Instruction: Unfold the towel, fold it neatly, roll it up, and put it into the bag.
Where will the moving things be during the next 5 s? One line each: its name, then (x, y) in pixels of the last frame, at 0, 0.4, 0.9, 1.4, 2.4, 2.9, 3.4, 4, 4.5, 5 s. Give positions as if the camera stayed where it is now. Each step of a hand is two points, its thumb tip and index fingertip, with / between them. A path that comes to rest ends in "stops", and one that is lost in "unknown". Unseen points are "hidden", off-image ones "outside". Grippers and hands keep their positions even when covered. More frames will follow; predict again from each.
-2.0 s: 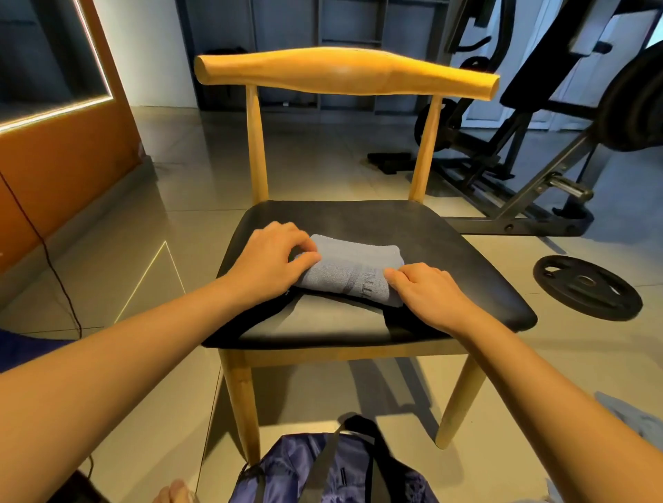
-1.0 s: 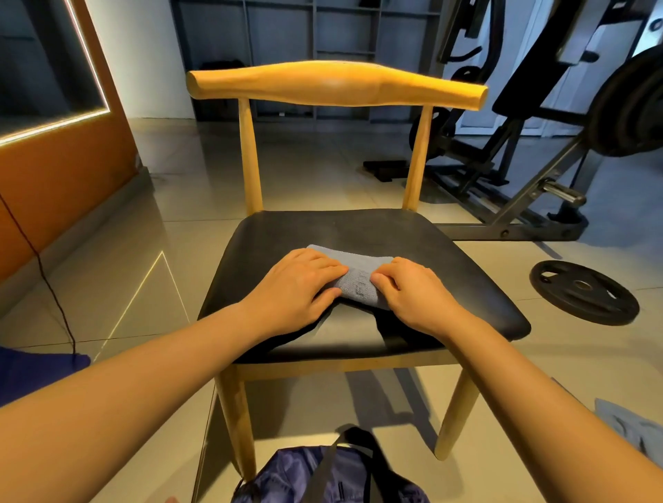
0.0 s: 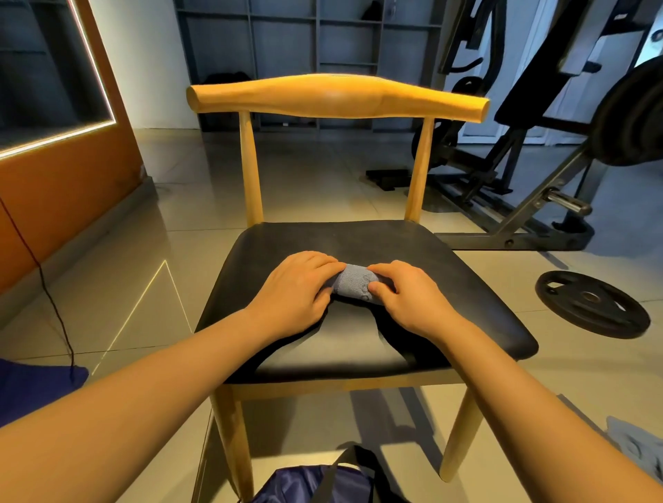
left hand: (330, 289)/(342, 265) (333, 270)/(344, 260) (338, 255)/(341, 259) (341, 250)/(308, 256) (351, 237)/(328, 238) (343, 251)/(342, 249) (337, 251)/(341, 241) (360, 261)/(367, 256) (345, 254)/(357, 247) (318, 324)/(323, 327)
right hand: (369, 281)/(366, 266) (373, 276)/(370, 264) (376, 269)/(370, 262) (373, 269)/(368, 273) (353, 272)/(363, 283) (352, 279)/(352, 276) (346, 291)/(363, 261) (373, 277)/(377, 289) (359, 295)/(372, 266) (356, 354)/(362, 352)

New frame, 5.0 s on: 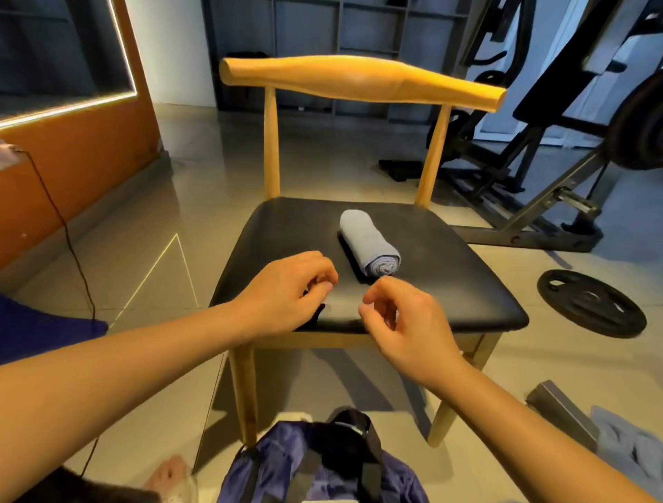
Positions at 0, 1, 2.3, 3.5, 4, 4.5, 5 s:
navy duffel bag: (323, 467) outside outside outside outside outside outside
left hand: (330, 282)/(334, 285) outside outside (323, 487)/(317, 492) (332, 496)/(327, 496) (313, 440)/(309, 455) (304, 481)/(301, 480)
right hand: (363, 308)/(368, 306) outside outside (370, 489)/(370, 496) (457, 477)/(464, 476) outside/(329, 497) outside

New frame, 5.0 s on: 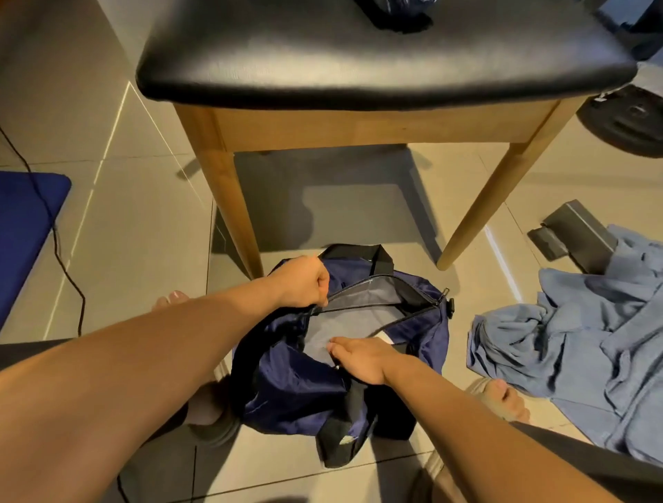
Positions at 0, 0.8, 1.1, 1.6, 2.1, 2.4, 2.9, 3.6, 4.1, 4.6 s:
blue-gray towel: (402, 6) (402, 6) (402, 6) (402, 6) (402, 6) outside (326, 23) (353, 304) (380, 361) (339, 332)
navy duffel bag: (340, 351) (339, 350) (340, 349) (334, 323) (334, 323) (334, 323) (334, 323) (334, 323) (339, 366) (341, 344)
left hand: (317, 301)/(314, 300) (334, 319)/(333, 298) (304, 307)/(281, 288) (316, 269)/(298, 272) (343, 39)/(341, 60) outside outside/(328, 15) (368, 309)/(344, 267) (311, 302)/(310, 297) (303, 342)/(292, 323)
right hand: (329, 344)/(333, 347) (383, 282)/(379, 271) (382, 296)/(380, 296) (381, 234)/(386, 245) outside outside (348, 107)/(353, 11) (337, 252)/(335, 264) (361, 330)/(368, 332) (328, 305)/(340, 305)

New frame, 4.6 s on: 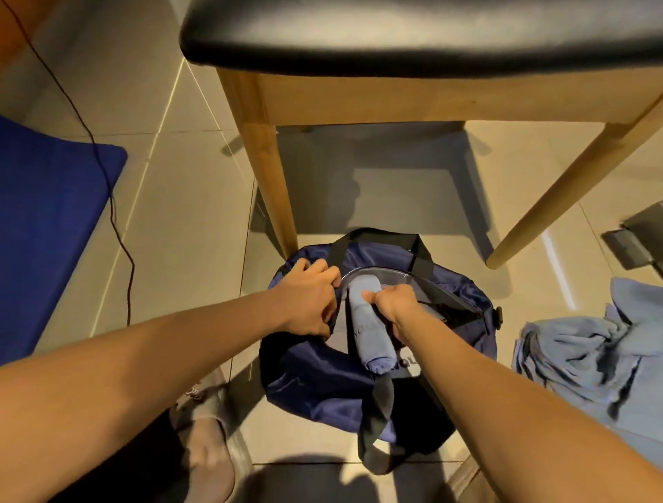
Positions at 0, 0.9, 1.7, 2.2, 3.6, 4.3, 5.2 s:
blue-gray towel: (371, 324) (336, 303) (326, 322) (327, 330) (315, 337) (313, 334) (328, 322)
navy duffel bag: (375, 342) (353, 335) (355, 335) (353, 338) (347, 343) (339, 346) (362, 265)
left hand: (334, 331)/(324, 310) (301, 308)/(294, 311) (278, 320)/(285, 318) (315, 365)/(307, 324) (303, 360)/(294, 303) (306, 362)/(297, 297) (505, 309)/(496, 303)
right hand: (362, 295)/(375, 296) (344, 281)/(354, 278) (326, 312)/(343, 304) (326, 314)/(338, 305) (325, 331)/(327, 338) (332, 313)/(316, 310) (633, 316)/(639, 329)

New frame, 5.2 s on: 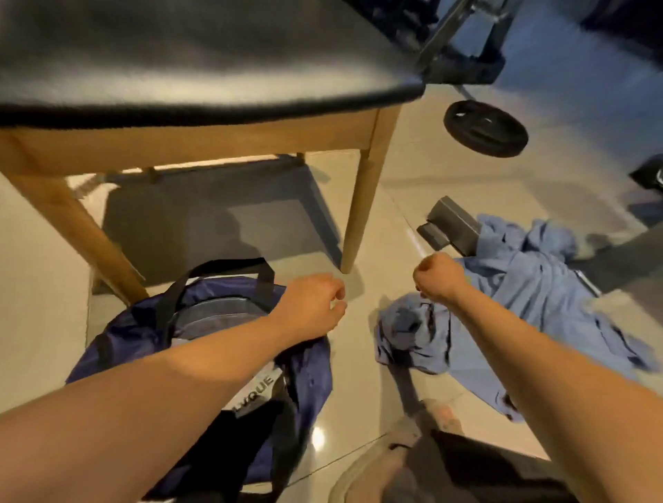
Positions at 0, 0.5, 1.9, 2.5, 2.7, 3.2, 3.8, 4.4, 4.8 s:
blue-gray towel: (414, 332) (416, 330) outside outside (181, 11) (207, 24) outside outside outside
left hand: (343, 301)/(338, 298) (403, 312)/(397, 317) outside outside outside outside outside outside outside
right hand: (426, 281)/(429, 289) (455, 318)/(449, 293) outside outside (327, 8)/(322, 5) (374, 24)/(362, 22) outside outside outside

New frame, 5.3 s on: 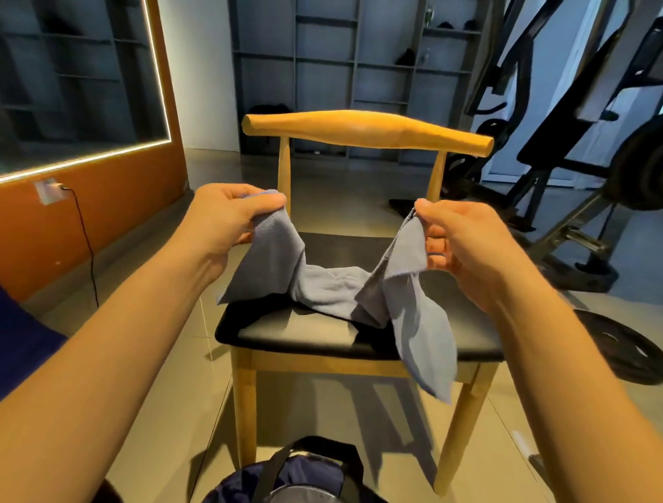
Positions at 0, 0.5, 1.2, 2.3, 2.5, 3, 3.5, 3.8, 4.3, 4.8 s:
blue-gray towel: (347, 290) (366, 296) (361, 308) (366, 311) (364, 313) (383, 291) (382, 291) (383, 295) (390, 297) (391, 297)
left hand: (283, 194)/(284, 199) (335, 231)/(344, 238) (346, 233)/(342, 245) (343, 239)/(350, 250) (344, 254)/(353, 254) (347, 283)/(343, 278) (340, 326)/(329, 314) (329, 306)/(328, 310) (337, 294)/(336, 287) (425, 330)/(389, 344)
right hand: (415, 201)/(409, 222) (367, 238)/(361, 221) (348, 243)/(359, 254) (348, 238)/(353, 250) (348, 239)/(353, 242) (404, 209)/(399, 221) (445, 239)/(437, 239) (446, 254)/(438, 254) (443, 257)/(437, 257) (441, 265)/(438, 263)

